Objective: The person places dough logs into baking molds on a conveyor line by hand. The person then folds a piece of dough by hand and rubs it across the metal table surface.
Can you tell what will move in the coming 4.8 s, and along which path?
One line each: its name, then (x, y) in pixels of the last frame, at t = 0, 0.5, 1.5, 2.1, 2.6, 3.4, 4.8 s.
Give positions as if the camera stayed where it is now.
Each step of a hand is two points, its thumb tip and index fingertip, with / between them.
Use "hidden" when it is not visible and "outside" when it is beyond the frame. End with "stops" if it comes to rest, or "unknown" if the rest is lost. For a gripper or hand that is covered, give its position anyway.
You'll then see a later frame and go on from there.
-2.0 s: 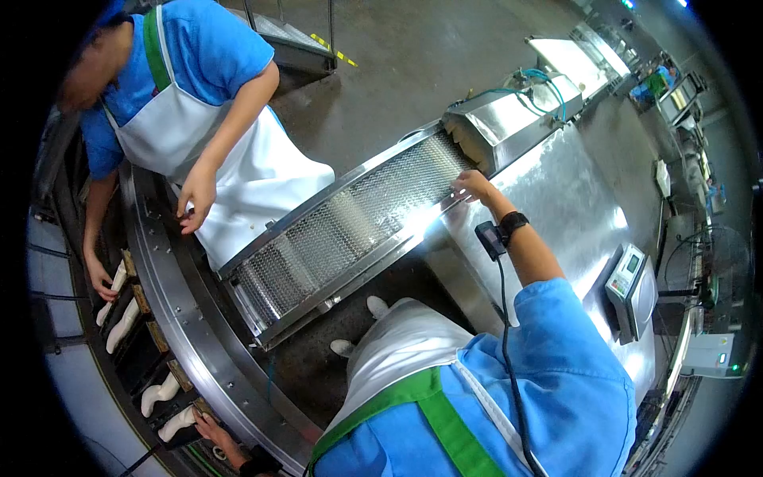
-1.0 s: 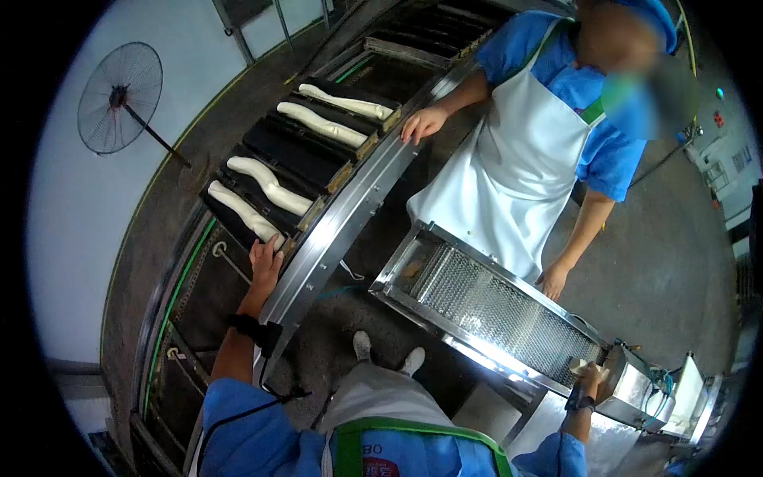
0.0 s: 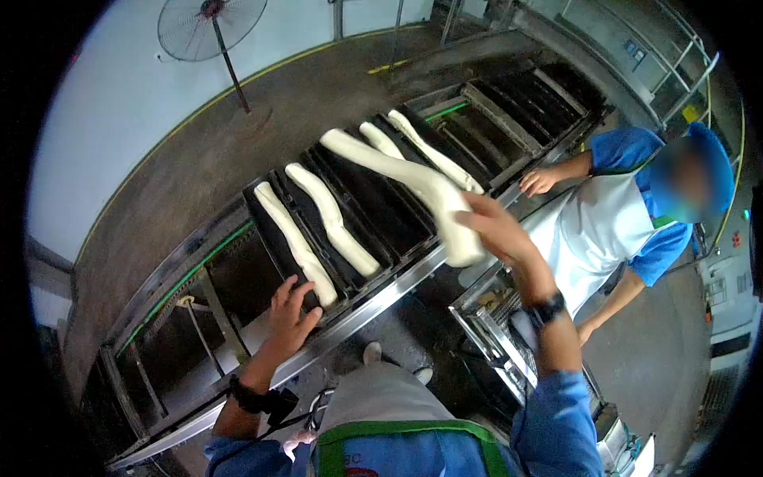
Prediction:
white dough log: (417, 181) (339, 216) (377, 231) hidden hidden hidden hidden
black five-slot baking mold: (364, 205) (343, 224) (385, 231) hidden hidden hidden hidden
left hand: (318, 314)/(309, 286) (349, 247)/(346, 232) (386, 188)/(373, 192) (524, 216)/(523, 208) (559, 256)/(557, 249) (572, 273)/(569, 264) (551, 256)/(544, 243)
right hand: (458, 215)/(445, 202) (516, 296)/(505, 287) (601, 275)/(592, 269) (619, 370)/(617, 366) (602, 407)/(600, 407) (668, 393)/(678, 400) (599, 378)/(598, 382)

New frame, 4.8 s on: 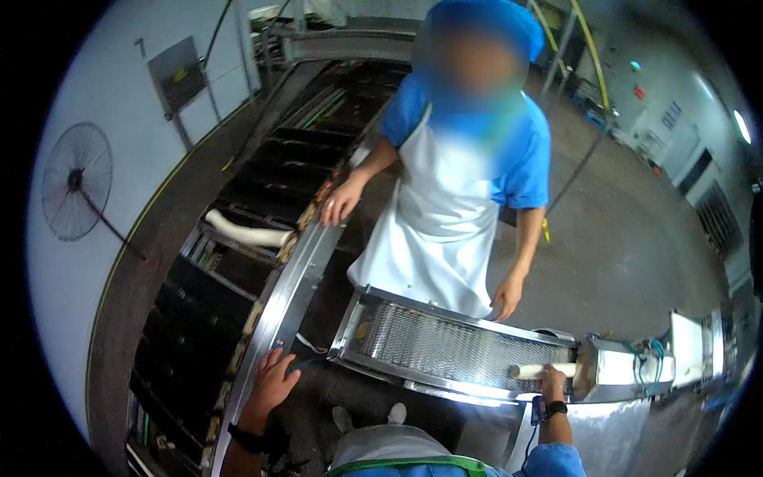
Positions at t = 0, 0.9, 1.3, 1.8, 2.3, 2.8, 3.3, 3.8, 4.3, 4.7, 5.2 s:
white dough log: (542, 371) (482, 257) (246, 184) (229, 210) (221, 214) (233, 231) stops
white dough log: hidden hidden hidden hidden hidden hidden hidden hidden (554, 324) (552, 346) (568, 346)
black five-slot baking mold: (280, 185) (243, 203) (239, 207) (248, 195) (244, 185) (257, 186) (268, 198) (278, 204) (267, 197) (269, 206) (261, 207)
left hand: (297, 376)/(291, 358) (243, 276)/(229, 274) (228, 271)/(220, 283) (247, 277)/(234, 275) (237, 259)/(238, 260) (237, 263)/(242, 264) (235, 258)/(235, 262) (243, 288)/(241, 262) (245, 288)/(242, 271) (246, 293)/(248, 273) (241, 296)/(244, 273)
right hand: (544, 370)/(546, 372) (496, 259)/(486, 245) (250, 182)/(244, 178) (266, 216)/(269, 215) (261, 238)/(239, 233) (357, 261)/(353, 241) (517, 354)/(518, 349) (545, 344)/(542, 342) (543, 342)/(549, 333) (559, 339)/(552, 344) (580, 353)/(572, 349)

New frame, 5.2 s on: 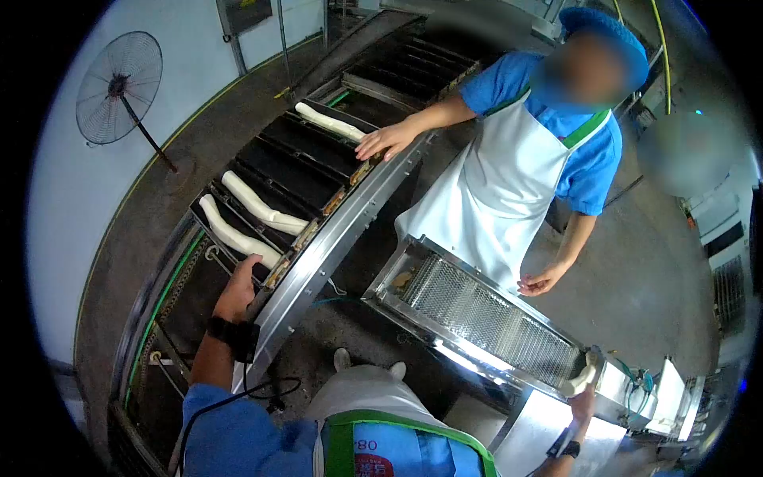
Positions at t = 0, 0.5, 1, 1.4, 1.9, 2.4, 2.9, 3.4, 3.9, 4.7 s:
white dough log: (584, 376) (390, 188) (266, 166) (256, 158) (248, 166) (253, 164) (127, 362) stops
black five-slot baking mold: (292, 185) (264, 184) (273, 178) (263, 170) (254, 174) (266, 174) (277, 176) (274, 188) (241, 227) (220, 241)
left hand: (259, 285)/(264, 260) (244, 269)/(249, 264) (247, 274)/(250, 269) (243, 271)/(246, 264) (243, 270)/(243, 264) (239, 273)/(242, 271) (244, 269)/(246, 268) (268, 267)/(260, 251) (247, 266)/(250, 244) (284, 221)/(280, 208)
right hand: (593, 383)/(586, 376) (454, 231)/(457, 205) (322, 184)/(319, 183) (287, 181)/(291, 174) (277, 178)/(300, 186) (279, 188)/(291, 187) (460, 316)/(454, 317) (484, 343)/(475, 344) (483, 346)/(475, 343) (487, 336)/(482, 334)

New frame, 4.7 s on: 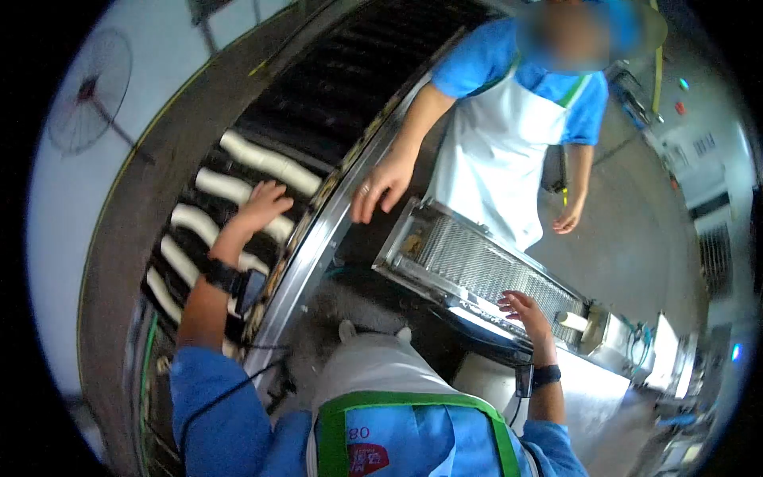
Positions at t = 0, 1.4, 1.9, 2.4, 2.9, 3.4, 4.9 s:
white dough log: (572, 321) hidden (533, 292) (522, 265) (332, 95) (257, 177) (257, 177)
black five-slot baking mold: (221, 238) hidden (161, 411) (161, 411) (161, 411) (161, 411) hidden
black five-slot baking mold: hidden hidden (359, 78) (359, 78) (359, 78) (294, 125) (334, 111)

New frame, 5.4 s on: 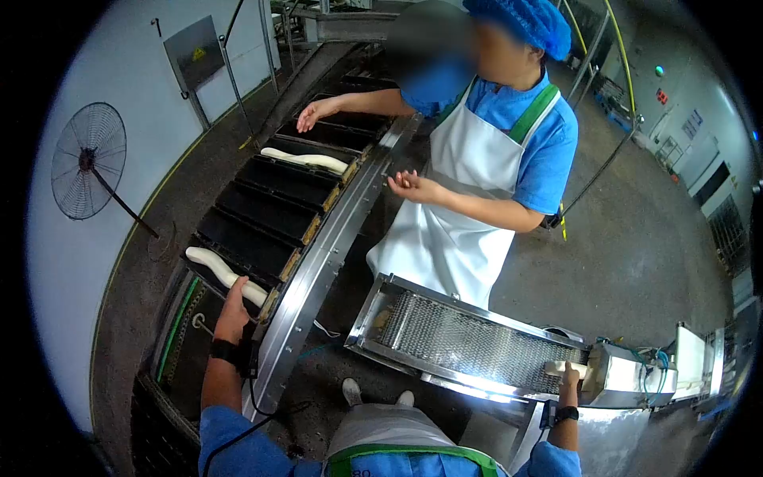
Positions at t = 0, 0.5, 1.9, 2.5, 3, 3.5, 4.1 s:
white dough log: (565, 370) (553, 367) (240, 249) stops
black five-slot baking mold: (265, 221) (261, 224) (239, 222) (262, 225) (272, 225) (272, 230) (267, 231)
left hand: (249, 296)/(245, 279) (236, 296)/(236, 287) (218, 306)/(232, 293) (227, 299)/(230, 300) (227, 295)/(230, 296) (227, 290)/(225, 289) (227, 303)/(227, 294)
right hand: (564, 362)/(565, 372) (543, 360)/(549, 369) (281, 306)/(279, 301) (491, 353)/(487, 352) (555, 393)/(551, 393) (568, 382)/(567, 382) (573, 372)/(571, 378)

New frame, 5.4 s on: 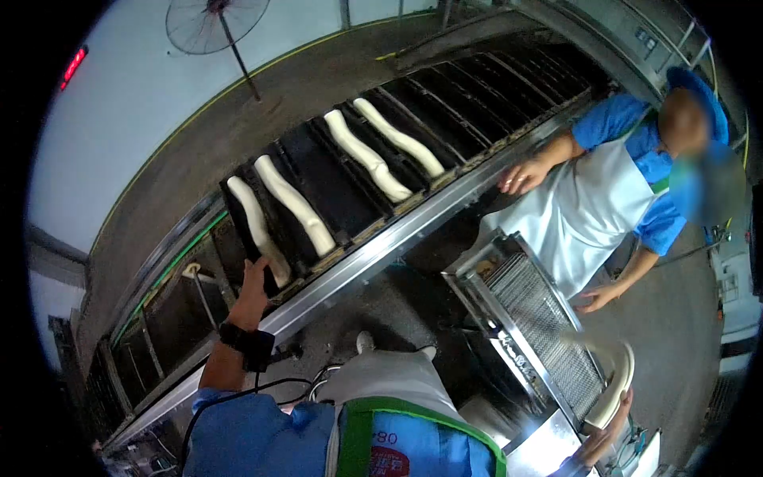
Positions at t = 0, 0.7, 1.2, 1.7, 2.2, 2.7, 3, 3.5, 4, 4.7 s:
white dough log: (618, 376) (321, 180) (316, 206) (189, 293) stops
white dough log: hidden hidden hidden (645, 325) (645, 325) (645, 325) (632, 317) (626, 306) (617, 164) (461, 109)
black five-slot baking mold: (334, 185) (329, 184) (323, 204) (196, 287) stops
black five-slot baking mold: hidden hidden hidden (562, 84) (562, 84) (562, 84) (562, 84) (532, 98) (501, 96) (514, 93)
left hand: (272, 280)/(264, 260) (310, 223)/(311, 207) (324, 188)/(324, 190) (401, 157)/(400, 147) (520, 160)/(517, 137) (505, 143)/(503, 125) (512, 153)/(497, 134) (491, 145)/(468, 135) (471, 145)/(454, 139) (479, 134)/(470, 129)
right hand: (622, 386)/(620, 376) (394, 217)/(387, 216) (537, 218)/(525, 217) (576, 226)/(566, 228) (619, 288)/(610, 288) (628, 339)/(630, 340) (632, 344)/(642, 332) (640, 328)/(644, 322) (626, 170)/(620, 166) (522, 134)/(516, 134)

